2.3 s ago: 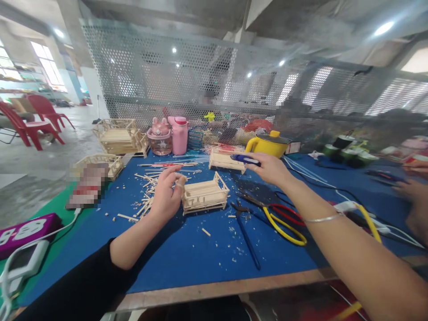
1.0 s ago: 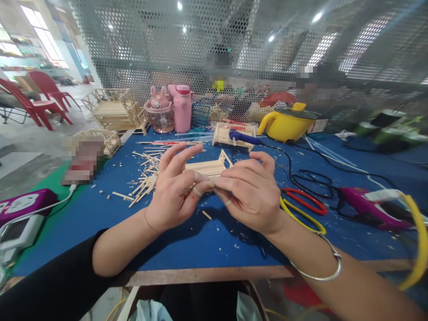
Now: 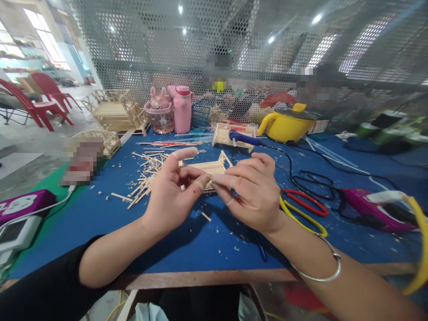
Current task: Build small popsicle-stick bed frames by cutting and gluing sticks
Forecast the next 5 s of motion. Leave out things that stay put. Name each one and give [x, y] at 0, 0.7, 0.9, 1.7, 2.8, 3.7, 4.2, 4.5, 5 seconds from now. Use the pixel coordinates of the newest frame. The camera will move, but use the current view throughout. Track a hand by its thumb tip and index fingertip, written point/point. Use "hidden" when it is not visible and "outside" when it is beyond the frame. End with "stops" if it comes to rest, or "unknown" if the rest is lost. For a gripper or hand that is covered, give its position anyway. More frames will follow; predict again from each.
left hand: [209, 176]/[196, 153] [189, 172]/[188, 137] [187, 190]/[198, 151] [192, 191]/[201, 153] [195, 183]/[203, 145] [200, 181]/[204, 143] [198, 180]/[204, 144] [196, 181]/[202, 143] [199, 183]/[206, 146]
right hand: [214, 181]/[214, 181] [210, 189]/[210, 189] [206, 188]/[206, 190] [204, 183]/[208, 187] [221, 183]/[211, 156] [219, 184]/[210, 156] [219, 184]/[209, 157] [220, 185]/[209, 157] [230, 185]/[222, 182]

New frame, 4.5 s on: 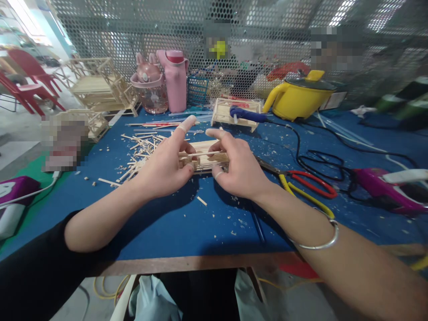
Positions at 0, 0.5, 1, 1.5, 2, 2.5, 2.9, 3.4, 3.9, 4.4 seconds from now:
popsicle-stick bed frame: [206, 156] [207, 155] [206, 153] [208, 151] stops
left hand: [190, 163]/[196, 117] [194, 165]/[200, 120] [188, 162]/[193, 121] [187, 162]/[195, 125] [184, 164]/[198, 128] [189, 164]/[196, 123] [190, 163]/[195, 125] [190, 163]/[195, 128] [191, 163]/[193, 125] [186, 170]/[196, 125]
right hand: [218, 166]/[205, 134] [228, 165]/[218, 162] [207, 164]/[196, 161] [203, 165]/[193, 164] [196, 163]/[197, 166] [195, 162]/[197, 168] [198, 163]/[191, 166] [201, 163]/[191, 168] [201, 165]/[195, 173] [204, 167]/[195, 170]

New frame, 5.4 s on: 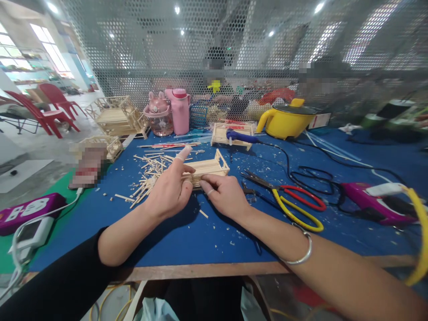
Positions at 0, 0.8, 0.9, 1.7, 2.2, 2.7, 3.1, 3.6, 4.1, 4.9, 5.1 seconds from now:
left hand: [185, 180]/[190, 147] [164, 150]/[160, 156] [167, 152]/[162, 151] [170, 158]/[175, 153] [178, 157]/[173, 145] [181, 161]/[168, 140] [170, 154]/[165, 139] [168, 151]/[168, 144] [166, 150]/[170, 156] [170, 159]/[179, 156] [170, 159]/[179, 155]
right hand: [202, 182]/[197, 186] [247, 144]/[257, 164] [237, 152]/[257, 166] [236, 153]/[228, 154] [226, 159]/[223, 167] [229, 156]/[227, 167] [228, 158]/[225, 163] [235, 154]/[232, 156] [257, 142]/[252, 138] [245, 229]/[235, 211] [251, 206]/[245, 194]

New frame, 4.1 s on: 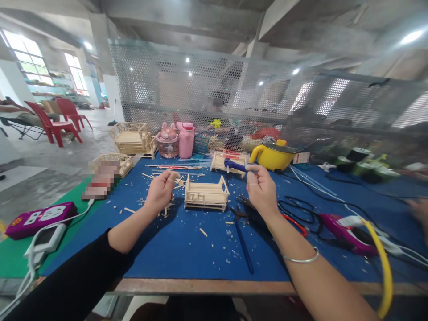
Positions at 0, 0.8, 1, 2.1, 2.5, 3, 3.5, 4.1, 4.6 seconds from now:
left hand: [177, 173]/[178, 178] [180, 181]/[187, 179] [179, 181]/[187, 178] [201, 208]/[210, 200] [183, 190]/[195, 186] [179, 176]/[184, 171] [190, 198]/[186, 220] [196, 200]/[195, 203] [200, 209]/[197, 205]
right hand: [249, 174]/[245, 170] [239, 249]/[231, 232] [244, 229]/[239, 218] [218, 220]/[217, 224] [261, 225]/[255, 228] [232, 237]/[218, 224] [192, 206]/[185, 203] [192, 224]/[187, 220] [211, 205]/[211, 215]

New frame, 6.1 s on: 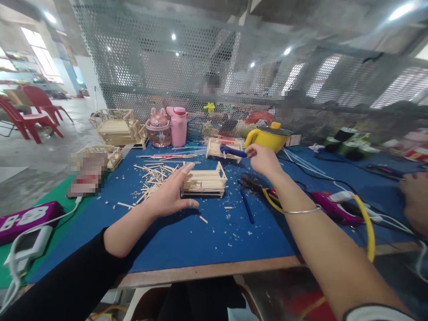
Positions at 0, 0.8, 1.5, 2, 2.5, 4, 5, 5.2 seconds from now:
scissors with red and yellow handles: [267, 193] [267, 193] [267, 193] [267, 193] [267, 193] [285, 196] [232, 215] [231, 215]
left hand: [198, 203]/[194, 163] [180, 170]/[182, 160] [183, 172]/[192, 174] [184, 173]/[193, 175] [181, 172]/[187, 167] [217, 196]/[211, 207] [213, 201]/[222, 212] [213, 202]/[223, 212]
right hand: [253, 157]/[245, 152] [220, 196]/[218, 199] [205, 184]/[204, 184] [206, 183]/[204, 183] [206, 184]/[206, 184] [273, 198]/[273, 185] [215, 241]/[215, 208] [212, 241]/[215, 209]

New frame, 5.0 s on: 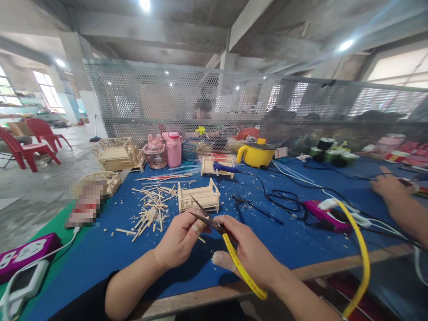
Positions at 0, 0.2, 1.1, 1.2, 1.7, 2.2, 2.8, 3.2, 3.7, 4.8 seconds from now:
scissors with red and yellow handles: [224, 232] [223, 232] [222, 230] [222, 230] [221, 230] [219, 232] [221, 232] [230, 219] [229, 217] [232, 215]
short wooden stick: hidden hidden hidden hidden hidden hidden hidden [205, 225] [209, 214] [206, 220]
left hand: [205, 220]/[214, 230] [205, 220]/[215, 229] [203, 219]/[212, 227] [204, 220]/[213, 226] [203, 222]/[213, 226] [202, 220]/[212, 228] [205, 223]/[215, 228] [206, 226]/[205, 231] [207, 223]/[212, 214] [208, 218]/[203, 220]
right hand: [209, 259]/[208, 226] [207, 260]/[208, 227] [206, 254]/[207, 221] [205, 254]/[208, 221] [204, 257]/[208, 220] [201, 257]/[204, 222] [204, 257]/[209, 223] [209, 215]/[215, 209] [210, 212]/[213, 203] [211, 213]/[214, 207]

